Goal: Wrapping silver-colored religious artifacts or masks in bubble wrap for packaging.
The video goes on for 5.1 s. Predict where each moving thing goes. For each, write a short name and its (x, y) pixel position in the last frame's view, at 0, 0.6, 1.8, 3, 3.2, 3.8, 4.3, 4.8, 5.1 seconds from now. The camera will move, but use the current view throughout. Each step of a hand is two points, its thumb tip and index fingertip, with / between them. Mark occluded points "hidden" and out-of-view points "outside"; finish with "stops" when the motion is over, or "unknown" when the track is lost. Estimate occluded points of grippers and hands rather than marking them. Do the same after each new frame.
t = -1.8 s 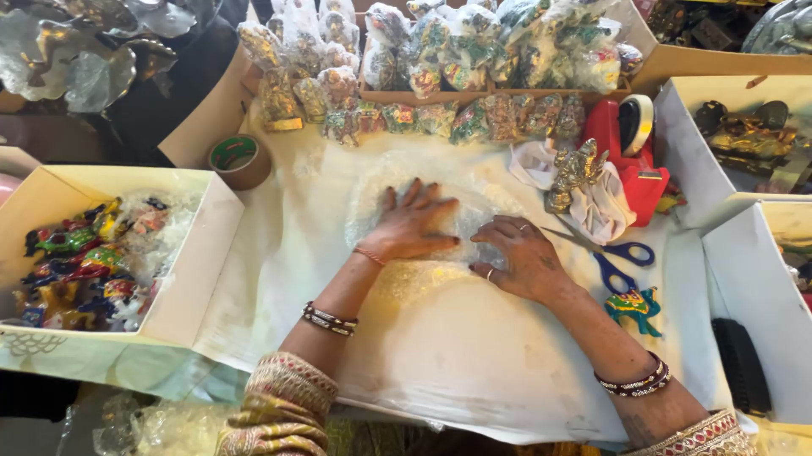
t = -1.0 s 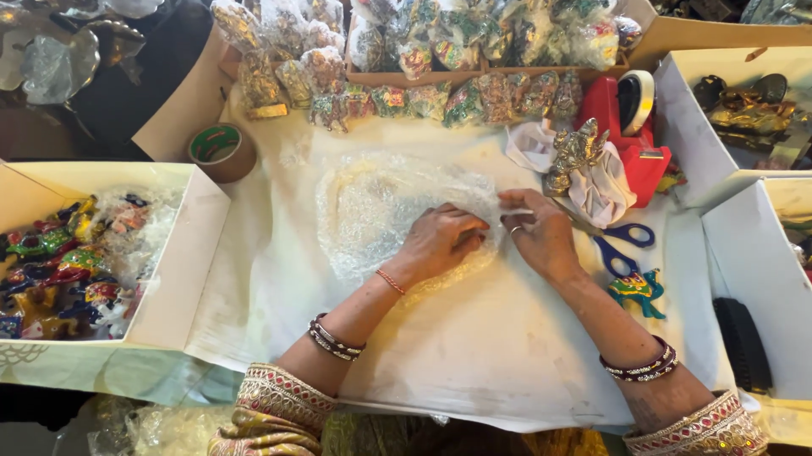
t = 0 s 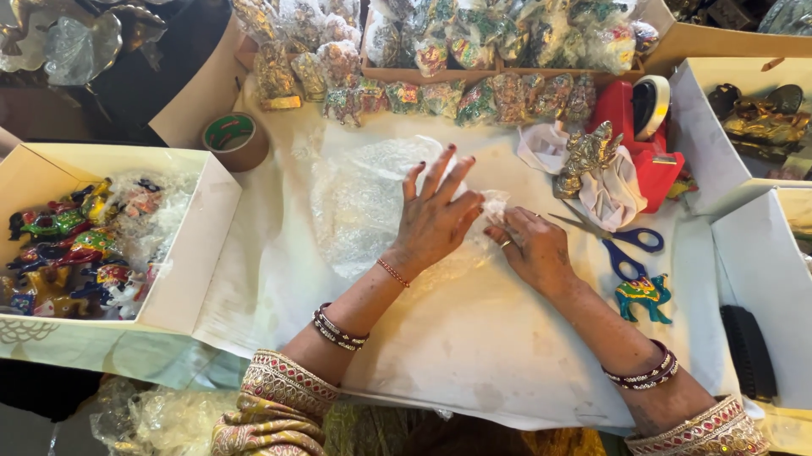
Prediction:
clear bubble wrap sheet: (400, 215) (397, 219) (410, 210) (419, 248) (420, 252) (415, 239) (417, 221) (423, 239) (428, 238)
left hand: (469, 209)/(479, 195) (440, 173)/(437, 177) (472, 216)/(479, 209) (488, 319)/(495, 319) (497, 309)/(507, 306) (448, 207)/(448, 199) (338, 164)/(335, 156) (446, 183)/(439, 142) (473, 244)/(473, 193)
right hand: (490, 230)/(501, 218) (486, 232)/(496, 237) (496, 234)/(496, 206) (507, 231)/(507, 225) (511, 222)/(508, 212) (464, 269)/(471, 238) (506, 252)/(496, 242) (466, 261)/(463, 217) (488, 255)/(483, 213)

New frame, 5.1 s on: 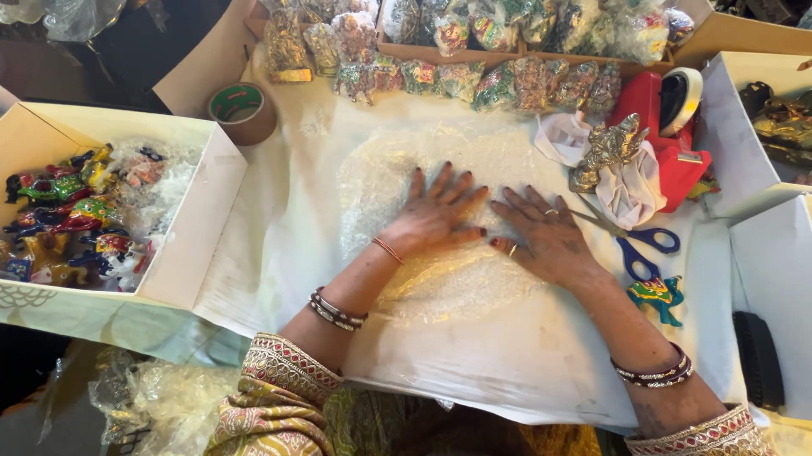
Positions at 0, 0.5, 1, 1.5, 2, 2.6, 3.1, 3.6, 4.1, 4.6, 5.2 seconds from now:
clear bubble wrap sheet: (438, 225) (441, 220) (440, 217) (461, 236) stops
small ornate metal figurine: (606, 152) (606, 152) (606, 152) (608, 152) (605, 177) (588, 185) (618, 177) stops
left hand: (483, 235)/(487, 182) (431, 188)/(425, 148) (464, 219)/(465, 179) (483, 241)/(491, 200) (483, 243)/(490, 202) (482, 243)/(488, 203) (482, 242)/(488, 203) (480, 243)/(485, 206) stops
right hand: (497, 246)/(495, 203) (506, 220)/(511, 177) (513, 215)/(518, 181) (578, 188)/(611, 146) (601, 179)/(632, 156) (575, 189)/(593, 166) (606, 162)/(639, 155) (716, 138)/(736, 133) outside outside outside

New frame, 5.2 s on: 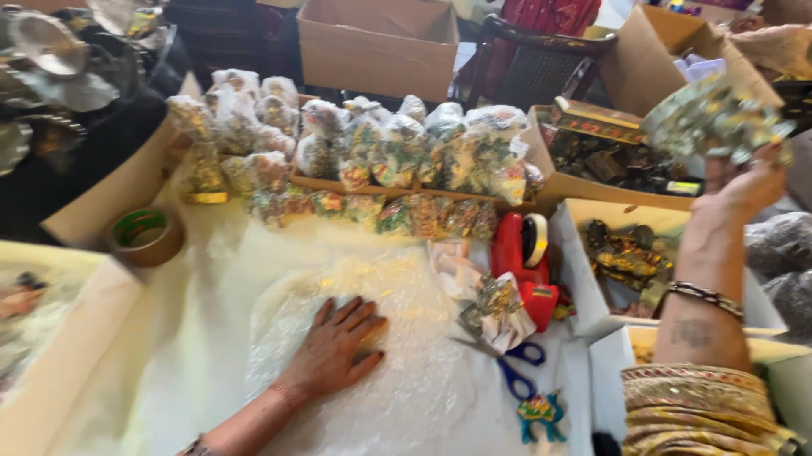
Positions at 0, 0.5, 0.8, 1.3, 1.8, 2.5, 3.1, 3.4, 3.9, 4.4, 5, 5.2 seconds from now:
clear bubble wrap sheet: (362, 348) (362, 348) (362, 348) (362, 348) (362, 348) (362, 348) (354, 349) (351, 355) (355, 351) (375, 362) (384, 348) (365, 347)
silver and gold deity mask: (710, 120) (498, 227) (374, 297) (349, 317) (351, 326) (352, 327) (355, 328) (362, 328) (363, 325) (370, 327) (364, 328) (360, 330)
left hand: (377, 356)/(381, 321) (370, 322)/(375, 291) (322, 283)/(350, 260) (306, 273)/(341, 259) (343, 290)/(350, 280) (294, 262)/(273, 243) (304, 256)/(305, 261) (342, 295)/(342, 286) (355, 320)/(357, 292) (352, 315)/(361, 290) (347, 307)/(352, 282) (347, 301)/(351, 280)
right hand: (775, 139)/(765, 130) (580, 213)/(569, 200) (412, 303)/(405, 268) (368, 356)/(350, 349) (349, 390)/(341, 368) (391, 345)/(393, 330) (365, 384)/(358, 348) (364, 385)/(357, 348) (366, 375)/(362, 342) (465, 374)/(493, 374) (469, 338)/(472, 339) (427, 296)/(427, 300)

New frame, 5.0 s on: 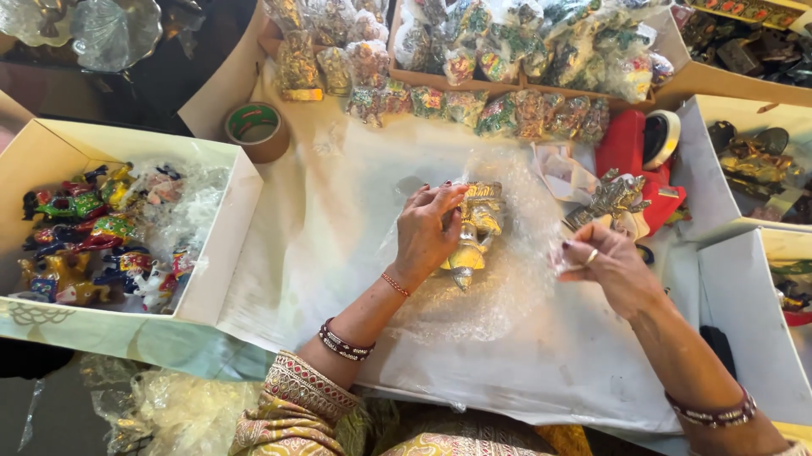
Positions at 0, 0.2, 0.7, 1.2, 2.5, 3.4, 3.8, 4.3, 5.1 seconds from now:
clear bubble wrap sheet: (480, 253) (466, 250) (449, 250) (457, 250) (476, 240) (487, 233) stops
left hand: (455, 210)/(464, 184) (458, 203)/(462, 182) (452, 210)/(446, 161) (445, 204)/(441, 164) (460, 232)/(453, 223) (482, 208)/(481, 205) (474, 216)/(480, 203) (462, 179)/(457, 155) (448, 256)/(447, 227)
right hand: (569, 245)/(571, 247) (536, 201)/(535, 205) (473, 179)/(466, 185) (455, 220)/(449, 198) (463, 214)/(456, 196) (498, 205)/(491, 190) (478, 228)/(485, 187) stops

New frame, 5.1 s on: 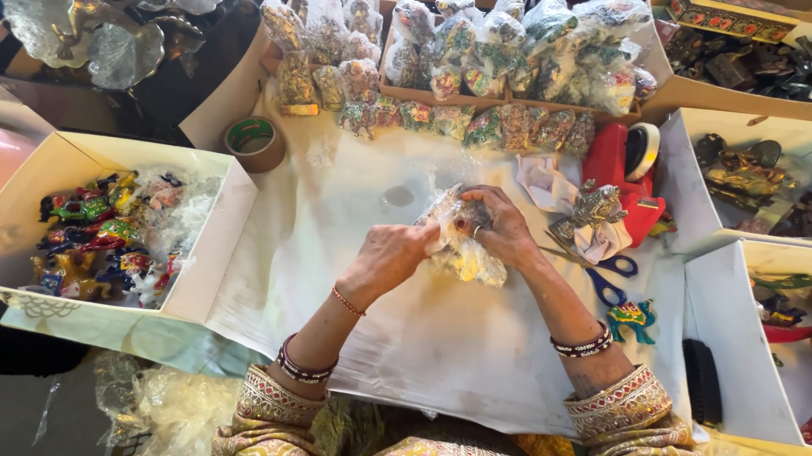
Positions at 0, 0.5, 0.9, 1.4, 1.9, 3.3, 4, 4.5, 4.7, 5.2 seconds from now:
left hand: (429, 261)/(427, 232) (453, 224)/(447, 214) (454, 226)/(453, 218) (400, 134)/(395, 134) (422, 168)/(410, 139) (444, 224)/(449, 211) (417, 200)/(417, 196) (449, 220)/(440, 198) (456, 230)/(448, 201) (451, 225)/(452, 205)
right hand: (460, 228)/(463, 198) (467, 230)/(464, 196) (472, 206)/(461, 197) (461, 225)/(459, 200) (461, 225)/(461, 199) (458, 235)/(452, 203) (464, 233)/(451, 207) (461, 230)/(454, 204) (473, 230)/(455, 204) (465, 226)/(455, 208)

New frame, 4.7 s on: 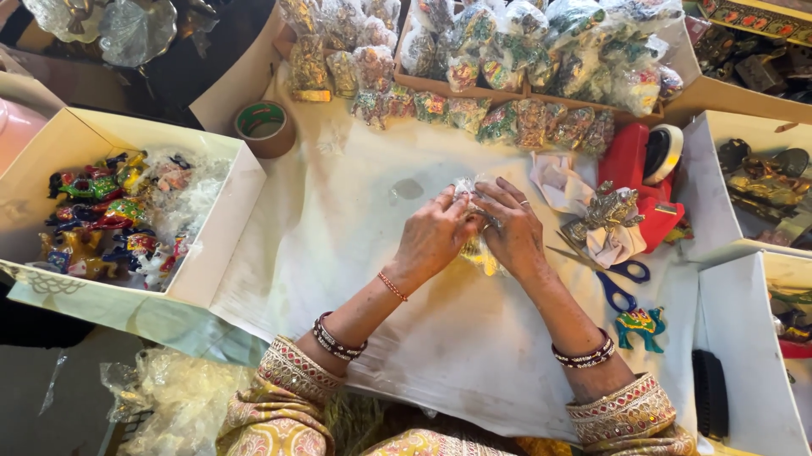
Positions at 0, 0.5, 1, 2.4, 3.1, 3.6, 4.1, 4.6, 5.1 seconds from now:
left hand: (472, 224)/(465, 195) (467, 219)/(469, 198) (465, 218)/(469, 204) (465, 222)/(470, 209) (465, 223)/(470, 214) (465, 225)/(473, 216) (465, 226)/(464, 179) (465, 224)/(470, 210) (463, 222)/(471, 209)
right hand: (488, 225)/(472, 198) (481, 221)/(472, 202) (505, 200)/(499, 192) (490, 222)/(489, 215) (513, 204)/(504, 202) (491, 208)/(511, 165) (493, 232)/(471, 216) (499, 205)/(499, 173) (493, 210)/(496, 196)

